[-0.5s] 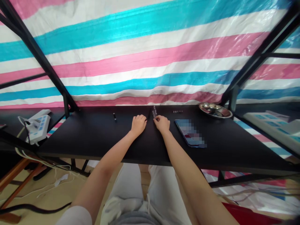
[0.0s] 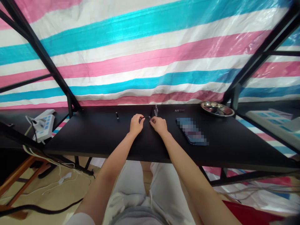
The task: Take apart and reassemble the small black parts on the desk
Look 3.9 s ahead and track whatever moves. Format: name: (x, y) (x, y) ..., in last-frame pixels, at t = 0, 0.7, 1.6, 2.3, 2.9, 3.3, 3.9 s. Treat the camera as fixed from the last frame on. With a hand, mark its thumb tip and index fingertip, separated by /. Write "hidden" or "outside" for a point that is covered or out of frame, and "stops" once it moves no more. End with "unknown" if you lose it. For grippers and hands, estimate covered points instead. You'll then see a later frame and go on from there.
small black pen part: (143, 118) (144, 116) (143, 117) (142, 116) (127, 114) (121, 115) (120, 115)
left hand: (143, 118)/(143, 118) (144, 118)/(146, 115) (145, 119)/(144, 118) (146, 118)/(143, 120) (130, 115)/(129, 116) (123, 118)/(122, 118) (122, 117)/(120, 117)
right hand: (151, 121)/(151, 122) (150, 121)/(151, 122) (147, 120)/(147, 121) (146, 120)/(146, 121) (144, 122)/(143, 121) (143, 123)/(143, 123) (144, 122)/(143, 123)

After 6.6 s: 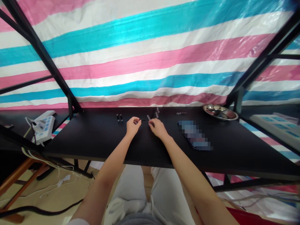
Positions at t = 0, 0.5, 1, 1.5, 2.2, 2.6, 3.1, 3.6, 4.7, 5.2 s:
small black pen part: (141, 121) (141, 119) (142, 118) (144, 120) (143, 121) (135, 120) (126, 117) stops
left hand: (140, 121)/(140, 120) (140, 120)/(139, 120) (142, 119)/(140, 119) (144, 120)/(142, 120) (148, 124)/(147, 122) (140, 120)/(139, 122) (128, 121)/(127, 122) (127, 120)/(125, 121) (151, 128)/(151, 122) (150, 121)/(153, 112)
right hand: (150, 124)/(148, 123) (154, 118)/(152, 118) (155, 115)/(155, 117) (150, 118)/(151, 119) (147, 121)/(147, 122) (147, 121)/(149, 121) (148, 120)/(150, 121) (148, 120)/(150, 121) (153, 122)/(155, 118) (152, 121)/(155, 116)

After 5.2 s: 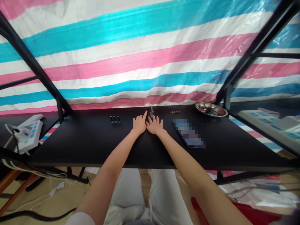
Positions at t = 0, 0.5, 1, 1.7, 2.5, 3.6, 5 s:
small black pen part: (147, 116) (144, 116) (141, 117) (137, 117) (136, 118) (141, 121) (128, 119)
clear pen tube: (151, 114) (151, 114) (151, 114) (145, 117) (144, 117) (145, 121) hidden
left hand: (145, 122)/(147, 112) (144, 118)/(144, 118) (142, 118)/(141, 117) (134, 118)/(134, 119) (135, 119)/(134, 119) (142, 119)/(140, 119) (130, 122)/(129, 121)
right hand: (146, 121)/(149, 117) (146, 121)/(149, 116) (145, 124)/(148, 119) (147, 120)/(144, 119) (148, 117)/(149, 117) (146, 119)/(146, 121) (141, 122)/(143, 121)

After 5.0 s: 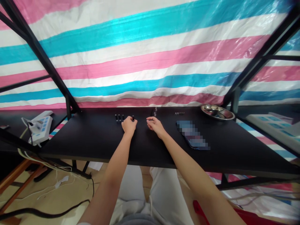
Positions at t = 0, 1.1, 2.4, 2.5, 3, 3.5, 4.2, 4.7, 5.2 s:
small black pen part: hidden hidden (153, 112) (153, 112) (150, 115) (145, 120) (142, 119) stops
clear pen tube: (155, 114) (155, 114) (155, 114) (155, 114) (155, 114) (155, 114) (150, 116) stops
left hand: (135, 120)/(134, 120) (129, 120)/(127, 121) (151, 121)/(153, 112) (150, 121)/(153, 111) (149, 117)/(150, 116) (146, 120)/(147, 119) (142, 121)/(142, 119) (140, 119)/(140, 118) (141, 118)/(141, 117)
right hand: (146, 121)/(147, 120) (150, 122)/(148, 124) (152, 121)/(154, 117) (152, 122)/(154, 117) (151, 119)/(154, 115) (152, 121)/(153, 116) (155, 117)/(153, 116) stops

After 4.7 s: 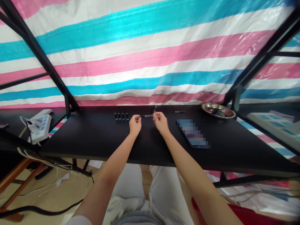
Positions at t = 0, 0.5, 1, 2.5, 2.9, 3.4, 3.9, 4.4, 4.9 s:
small black pen part: (141, 116) (142, 115) (144, 115) (135, 116) (131, 117) stops
left hand: (140, 118)/(140, 116) (141, 117)/(141, 116) (142, 116)/(141, 115) (137, 118)/(136, 118) (133, 120)/(131, 120) (132, 120)/(131, 120) (133, 120)/(131, 120) (137, 120)/(135, 123) (146, 123)/(145, 127)
right hand: (154, 114)/(154, 115) (156, 113)/(156, 115) (155, 113)/(156, 114) (148, 119)/(148, 118) (146, 120)/(147, 120) (146, 120)/(147, 121) (150, 120)/(150, 121) (154, 119)/(152, 120) (151, 115)/(155, 113)

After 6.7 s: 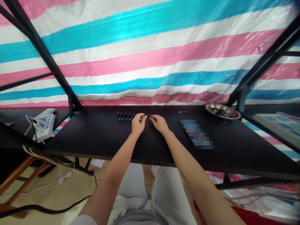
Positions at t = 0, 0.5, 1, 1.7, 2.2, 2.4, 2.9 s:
left hand: (146, 116)/(145, 116) (148, 117)/(146, 116) (148, 119)/(147, 118) (147, 119)/(146, 118) (130, 111)/(134, 114) (128, 111)/(131, 114) (131, 112)/(134, 115)
right hand: (150, 118)/(150, 118) (151, 118)/(150, 118) (150, 119)/(148, 116) (148, 120)/(147, 117) (140, 118)/(142, 120) (138, 119)/(140, 120) (138, 119)/(139, 119)

